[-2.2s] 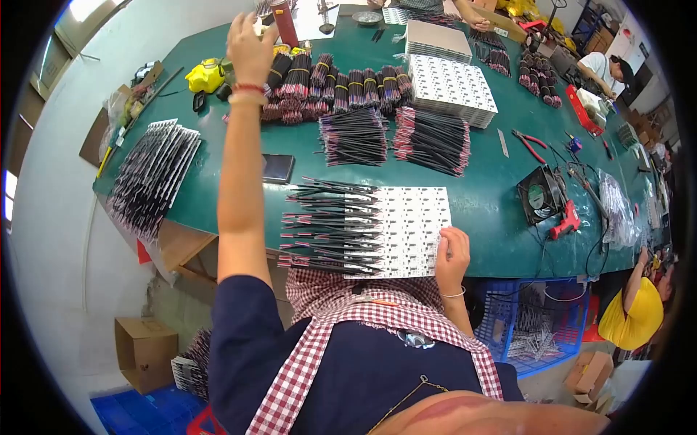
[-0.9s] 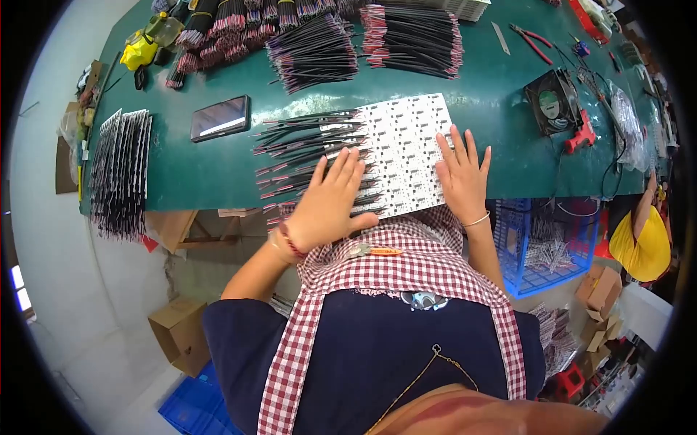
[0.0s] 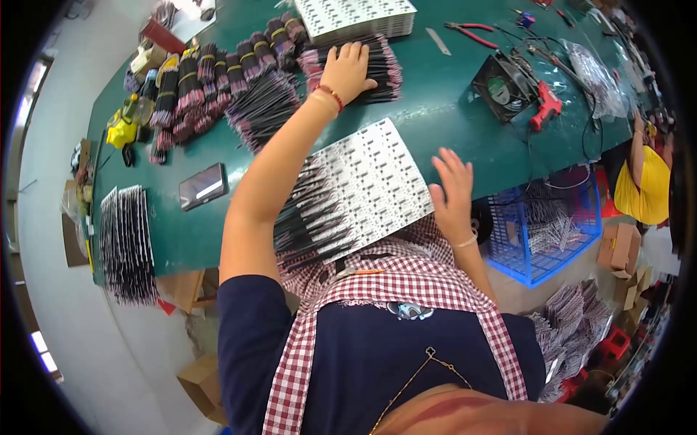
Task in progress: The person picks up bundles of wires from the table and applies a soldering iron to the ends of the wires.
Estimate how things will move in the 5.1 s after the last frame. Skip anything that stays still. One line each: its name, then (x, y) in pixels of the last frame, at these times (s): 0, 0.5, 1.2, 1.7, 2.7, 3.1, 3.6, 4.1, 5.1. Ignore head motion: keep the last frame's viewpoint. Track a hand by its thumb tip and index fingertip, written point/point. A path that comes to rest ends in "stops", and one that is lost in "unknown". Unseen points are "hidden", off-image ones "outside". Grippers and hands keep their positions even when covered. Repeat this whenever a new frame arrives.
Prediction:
red soldering gun: (547, 101) (547, 101) (550, 98) (557, 98) (597, 159) (598, 169) (605, 176) (557, 164) (517, 141)
handful of black wires with red tips: hidden (355, 34) (357, 41) (348, 36) (359, 49) (334, 28) (310, 89) (340, 73) (352, 77)
left hand: (371, 76)/(366, 49) (356, 37)/(346, 39) (362, 48)/(348, 45) (350, 43)/(348, 45) (367, 54)/(371, 53) (348, 30)/(351, 39) (324, 85)/(322, 82) (366, 78)/(362, 80) (378, 87)/(371, 90)
right hand: (432, 185)/(437, 161) (564, 146)/(565, 140) (539, 106)/(553, 118) (552, 102)/(549, 108) (582, 163)/(575, 162) (587, 179)/(581, 165) (590, 185)/(590, 161) (535, 175)/(522, 146) (484, 161)/(477, 139)

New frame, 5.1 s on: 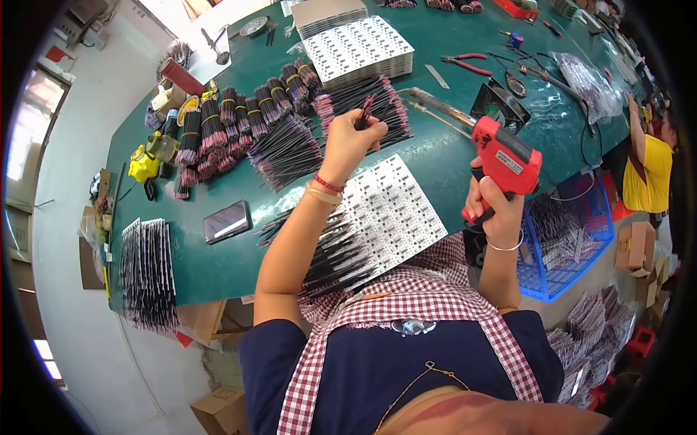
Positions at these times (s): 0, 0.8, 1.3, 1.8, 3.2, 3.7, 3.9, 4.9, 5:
red soldering gun: (503, 158) (534, 155) (534, 162) (533, 163) (427, 195) (417, 196) (415, 199) (420, 205) (425, 201)
handful of black wires with red tips: (363, 119) (313, 157) (305, 153) (292, 152) (333, 181) stops
left hand: (386, 127)/(380, 130) (323, 150)/(316, 149) (314, 151)/(310, 151) (306, 141)/(301, 148) (339, 188)/(334, 189) stops
right hand: (480, 181)/(474, 163) (519, 166)/(511, 154) (519, 174)/(514, 163) (524, 171)/(509, 159) (417, 212)/(411, 206) (408, 211)/(406, 215) (405, 214)/(408, 223) (407, 221)/(407, 222) (411, 216)/(408, 215)

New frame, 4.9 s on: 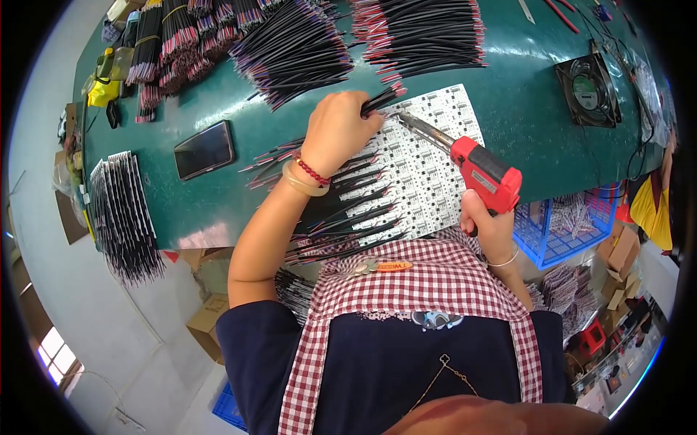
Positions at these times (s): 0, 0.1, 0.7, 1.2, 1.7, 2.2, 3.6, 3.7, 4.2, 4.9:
red soldering gun: (486, 175) (495, 175) (485, 184) (482, 185) (481, 191) (495, 192) (505, 201) (500, 198) (494, 190) (486, 191)
handful of black wires with red tips: (372, 104) (372, 105) (373, 104) (375, 104) (378, 104) (377, 103) (373, 130) stops
left hand: (377, 118)/(362, 118) (376, 116)/(362, 116) (377, 118)/(364, 116) (377, 119)/(365, 114) (379, 120)/(366, 113) (378, 119)/(364, 116) (384, 141)/(369, 137) (380, 137)/(366, 132) stops
right hand: (466, 193)/(462, 189) (474, 191)/(467, 183) (465, 200)/(461, 199) (463, 202)/(460, 190) (458, 210)/(466, 206) (466, 208)/(473, 194) (490, 219)/(479, 198) (482, 216)/(473, 195) (472, 208)/(471, 211) (462, 213)/(464, 210)

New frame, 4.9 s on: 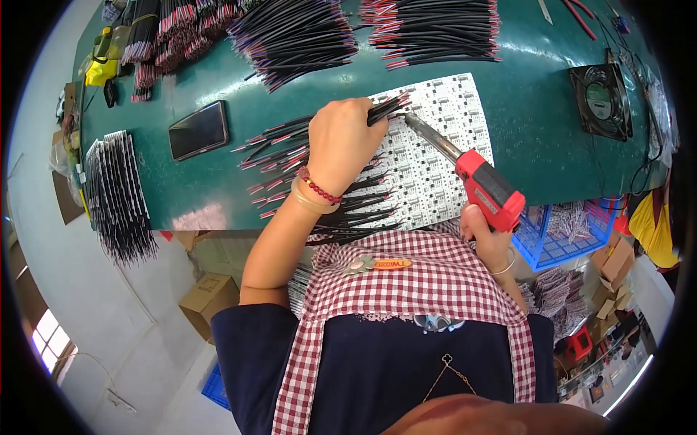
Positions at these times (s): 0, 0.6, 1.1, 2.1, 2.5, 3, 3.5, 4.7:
red soldering gun: (489, 190) (493, 190) (489, 190) (491, 194) (507, 197) (492, 199) (507, 206) (499, 207)
handful of black wires with red tips: (378, 112) (378, 111) (378, 113) (379, 111) (380, 111) (381, 112) (382, 113) (385, 130)
left hand: (382, 121)/(366, 120) (384, 121)/(368, 121) (383, 121)/(367, 124) (382, 118)/(370, 117) (383, 119)/(370, 116) (386, 121)/(376, 114) (384, 123)/(373, 115) (395, 139)/(373, 140)
right hand: (462, 210)/(465, 207) (468, 208)/(471, 201) (464, 207)/(467, 202) (467, 212)/(470, 207) (485, 210)/(480, 192) (469, 215)/(465, 222) (484, 219)/(476, 197) (482, 222)/(472, 203)

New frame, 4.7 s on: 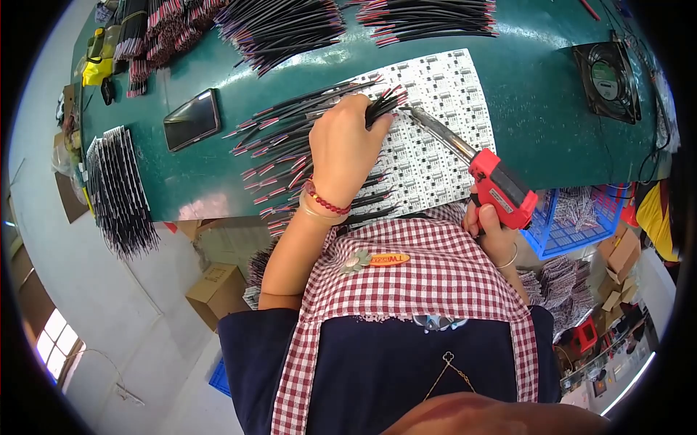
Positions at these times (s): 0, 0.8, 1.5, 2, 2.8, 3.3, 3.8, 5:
red soldering gun: (501, 189) (497, 188) (500, 190) (504, 193) (495, 195) (503, 199) (494, 201) (524, 206)
handful of black wires with red tips: (377, 109) (379, 108) (381, 106) (381, 107) (384, 105) (381, 105) (384, 107) (364, 84)
left hand: (388, 118)/(365, 119) (387, 115)/(365, 120) (388, 117)/(364, 118) (386, 115)/(365, 117) (388, 117)/(372, 112) (385, 121)/(369, 112) (388, 121)/(373, 113) (363, 93)/(352, 88)
right hand: (483, 205)/(473, 186) (477, 202)/(471, 209) (480, 206)/(473, 188) (481, 207)/(475, 187) (473, 211)/(468, 205) (481, 214)/(475, 192) (469, 215)/(465, 220) (509, 222)/(493, 188)

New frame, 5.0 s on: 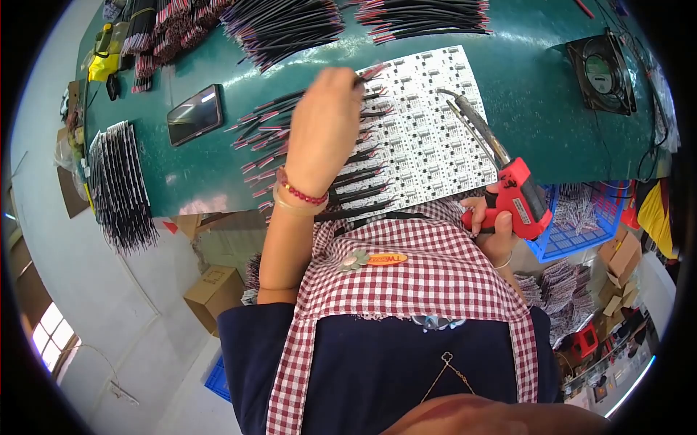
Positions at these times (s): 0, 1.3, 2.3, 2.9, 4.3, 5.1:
red soldering gun: (522, 199) (497, 198) (502, 202) (504, 206) (495, 213) (523, 213)
handful of black wires with red tips: (362, 78) (377, 122) (380, 119) (383, 117) (386, 117) (315, 120)
left hand: (360, 87)/(350, 82) (384, 132)/(369, 128) (381, 129)/(369, 126) (382, 129)/(374, 118) (384, 131)/(378, 119) (333, 124)/(323, 119)
right hand: (507, 214)/(490, 182) (478, 215)/(470, 194) (484, 215)/(475, 223) (483, 218)/(473, 225) (471, 228)/(465, 229) (506, 227)/(492, 197)

